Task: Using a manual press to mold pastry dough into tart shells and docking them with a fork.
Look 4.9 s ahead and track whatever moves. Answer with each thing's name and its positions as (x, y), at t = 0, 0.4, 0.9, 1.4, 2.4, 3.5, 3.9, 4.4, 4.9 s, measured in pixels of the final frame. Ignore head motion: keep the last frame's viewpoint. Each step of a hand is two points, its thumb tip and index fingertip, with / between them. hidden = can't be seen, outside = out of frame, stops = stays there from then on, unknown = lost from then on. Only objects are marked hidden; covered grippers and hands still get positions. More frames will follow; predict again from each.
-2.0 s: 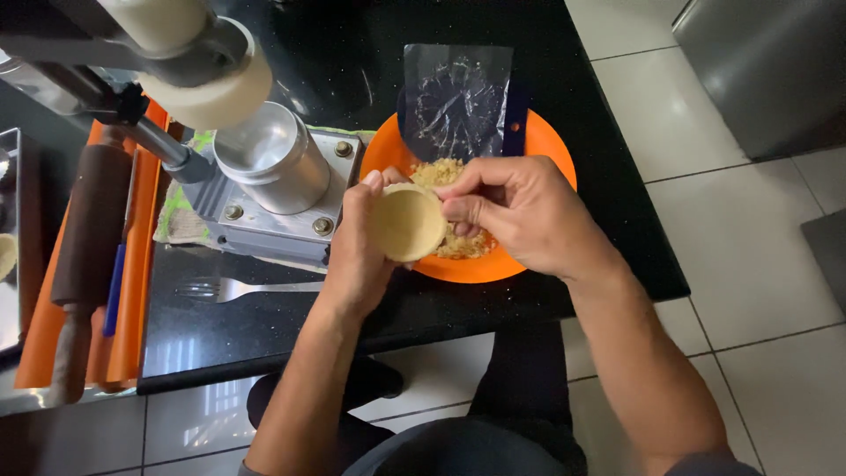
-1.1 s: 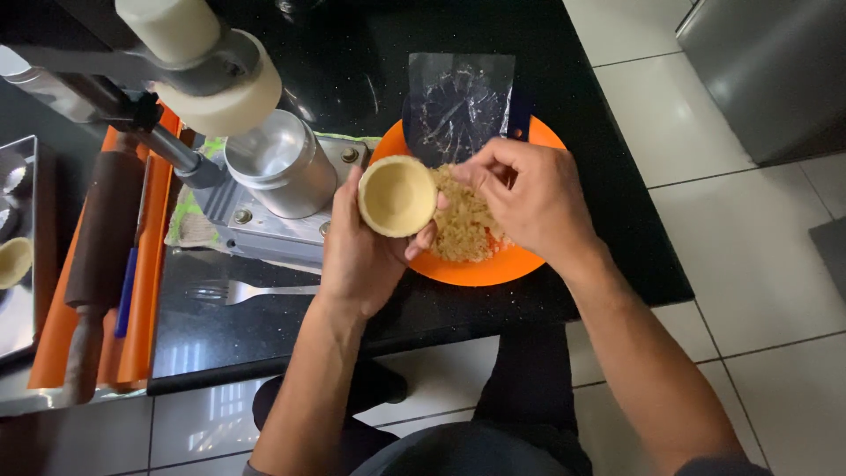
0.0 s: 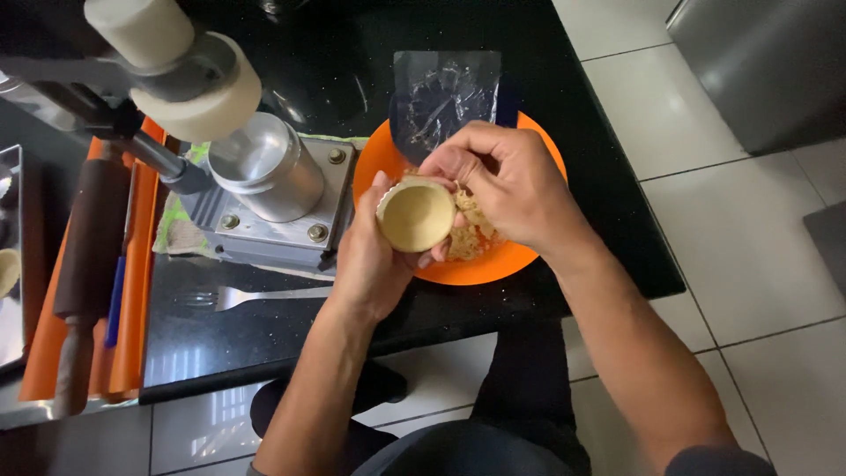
fluted tin lined with pastry shell: (415, 216) (409, 198) (411, 202) (415, 201) (417, 200) (420, 213) (427, 222) (426, 216) (400, 203)
left hand: (378, 174)/(446, 185) (363, 172)/(422, 160) (359, 168)/(424, 156) (363, 173)/(428, 154) (359, 172)/(432, 165) (366, 174)/(433, 175) (384, 174)/(452, 203) (384, 182)/(441, 198) (339, 171)/(412, 179)
right hand: (437, 153)/(431, 174) (455, 167)/(436, 154) (405, 269)/(375, 209) (412, 259)/(387, 198) (416, 269)/(389, 210) (443, 267)/(398, 238) (422, 222)/(432, 166) (423, 184)/(420, 166) (452, 228)/(405, 235)

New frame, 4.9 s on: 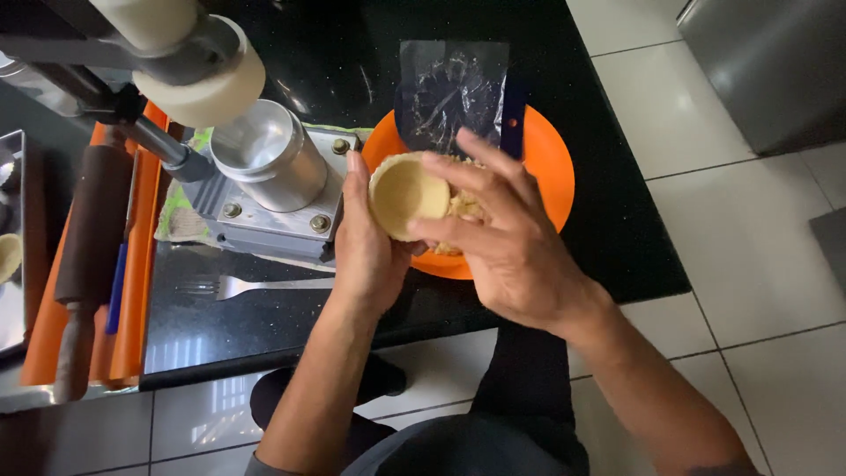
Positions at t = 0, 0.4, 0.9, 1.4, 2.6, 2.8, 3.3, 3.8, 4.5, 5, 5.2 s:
fluted tin lined with pastry shell: (408, 196) (408, 206) (415, 235) (241, 298) (191, 306) (193, 306) (194, 301) (195, 302) (197, 302) (196, 305) (194, 311)
metal fork: (252, 286) (252, 286) (252, 286) (252, 286) (289, 292) (296, 289) (291, 294) (292, 293) (281, 294) (275, 294) (269, 296)
left hand: (347, 161)/(421, 172) (349, 172)/(400, 174) (363, 180)/(421, 193) (283, 345)/(243, 251) (215, 345)/(167, 273) (214, 344)/(172, 274) (213, 338)/(173, 271) (215, 337)/(175, 273) (217, 337)/(177, 272) (216, 339)/(173, 276) (216, 347)/(175, 281)
right hand: (463, 223)/(414, 228) (421, 234)/(431, 187) (452, 206)/(449, 214) (488, 194)/(463, 178) (316, 310)/(244, 294) (328, 298)/(263, 289) (312, 304)/(254, 288) (316, 301)/(253, 288) (303, 300)/(242, 287) (283, 308)/(226, 292) (273, 320)/(217, 300)

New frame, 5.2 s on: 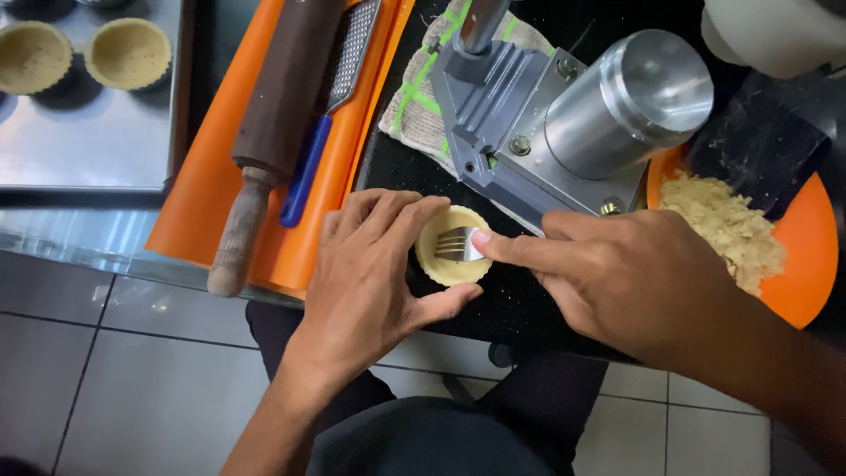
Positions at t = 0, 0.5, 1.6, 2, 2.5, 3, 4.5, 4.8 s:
fluted tin lined with pastry shell: (455, 246) (456, 241) (456, 235) (467, 247) (431, 260) outside outside hidden
metal fork: (493, 246) (522, 232) (503, 238) (517, 230) (503, 223) (502, 211) (486, 220) (440, 242)
fluted metal tart tin: outside outside outside outside outside outside outside (578, 267)
left hand: (471, 296)/(442, 202) (471, 293)/(445, 200) (467, 281)/(445, 190) (477, 287)/(454, 199) (451, 290)/(411, 192) outside outside (593, 321)/(600, 209)
right hand: (544, 284)/(479, 240) (581, 269)/(519, 219) (549, 264)/(489, 231) (556, 269)/(510, 233) (543, 263)/(512, 230) (522, 231)/(516, 204) (535, 258)/(546, 235) (728, 343)/(767, 327)

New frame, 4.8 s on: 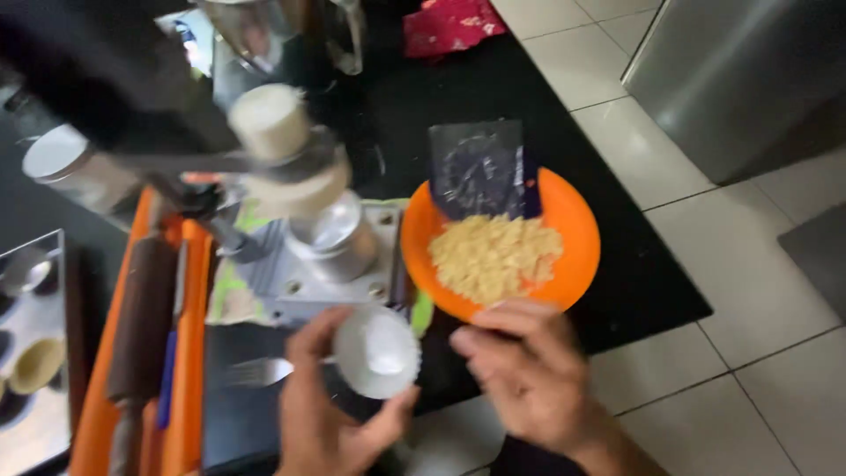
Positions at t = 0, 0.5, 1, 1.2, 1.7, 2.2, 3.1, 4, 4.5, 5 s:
fluted metal tart tin: (377, 350) (453, 306) (475, 321) (471, 324) (468, 324) (467, 324) (468, 327) (490, 268) (490, 270) (496, 273)
left hand: (402, 386)/(333, 314) (486, 334)/(423, 280) (503, 351)/(447, 288) (500, 357)/(444, 294) (495, 357)/(441, 293) (497, 355)/(441, 293) (497, 356)/(439, 296) (515, 303)/(469, 238) (516, 297)/(478, 241) (519, 302)/(481, 238)
right hand: (479, 355)/(465, 336) (593, 245)/(581, 223) (546, 243)/(534, 235) (527, 245)/(523, 233) (514, 254)/(512, 248) (504, 280)/(498, 271) (539, 298)/(509, 285) (532, 257)/(507, 234) (526, 262)/(504, 240) (529, 250)/(497, 241)

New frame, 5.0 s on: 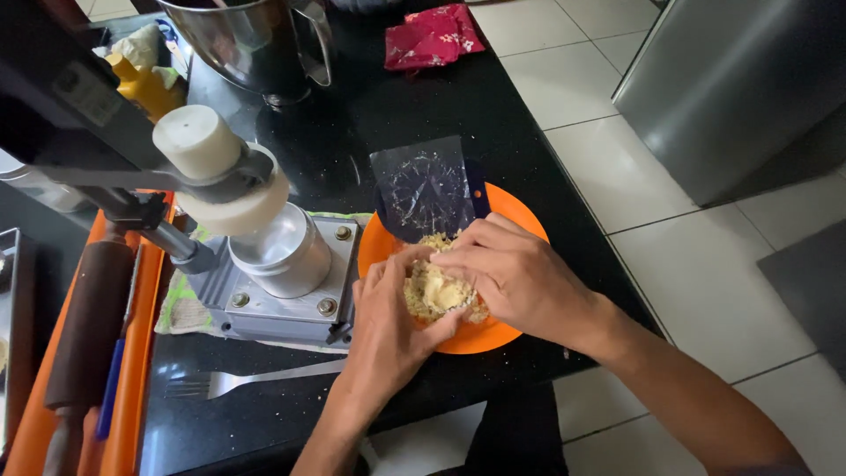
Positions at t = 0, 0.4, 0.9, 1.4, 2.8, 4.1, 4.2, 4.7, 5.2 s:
fluted metal tart tin: (442, 287) (406, 275) (407, 275) (406, 278) (408, 283) (441, 281) (437, 277) (436, 282) (399, 262)
left hand: (463, 318)/(427, 251) (430, 305)/(382, 249) (431, 307)/(383, 250) (431, 307)/(383, 252) (435, 313)/(388, 258) (468, 311)/(432, 244) (462, 301)/(434, 241) (429, 270)/(436, 249) (372, 244)/(400, 229)
right hand: (471, 267)/(438, 256) (464, 302)/(456, 255) (485, 270)/(470, 261) (509, 288)/(486, 268) (514, 312)/(492, 308) (454, 274)/(446, 257) (452, 272)/(446, 257) (453, 271)/(447, 262) (478, 285)/(467, 265)

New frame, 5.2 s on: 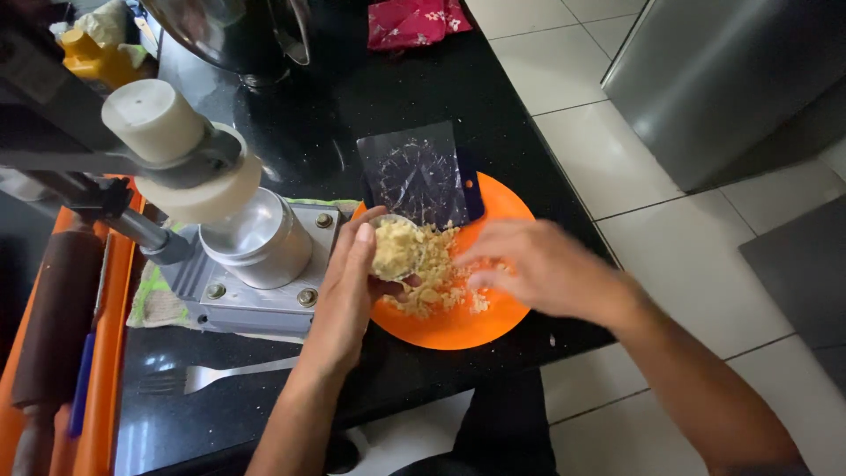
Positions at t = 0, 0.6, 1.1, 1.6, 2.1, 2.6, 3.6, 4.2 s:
fluted metal tart tin: (393, 247) (389, 253) (402, 258) (410, 261) (389, 255) (389, 256) (423, 265) (397, 262)
left hand: (364, 228)/(393, 212) (349, 230)/(384, 214) (346, 231)/(402, 224) (399, 252)/(412, 227) (377, 242)/(391, 222) (423, 286)/(382, 217) (413, 257)/(419, 225) (428, 290)/(392, 225)
right hand: (474, 272)/(463, 251) (452, 312)/(444, 300) (452, 262)/(445, 245) (443, 249)/(424, 223) (458, 249)/(451, 231) (477, 283)/(462, 270) (451, 252)/(426, 244) (460, 251)/(456, 244)

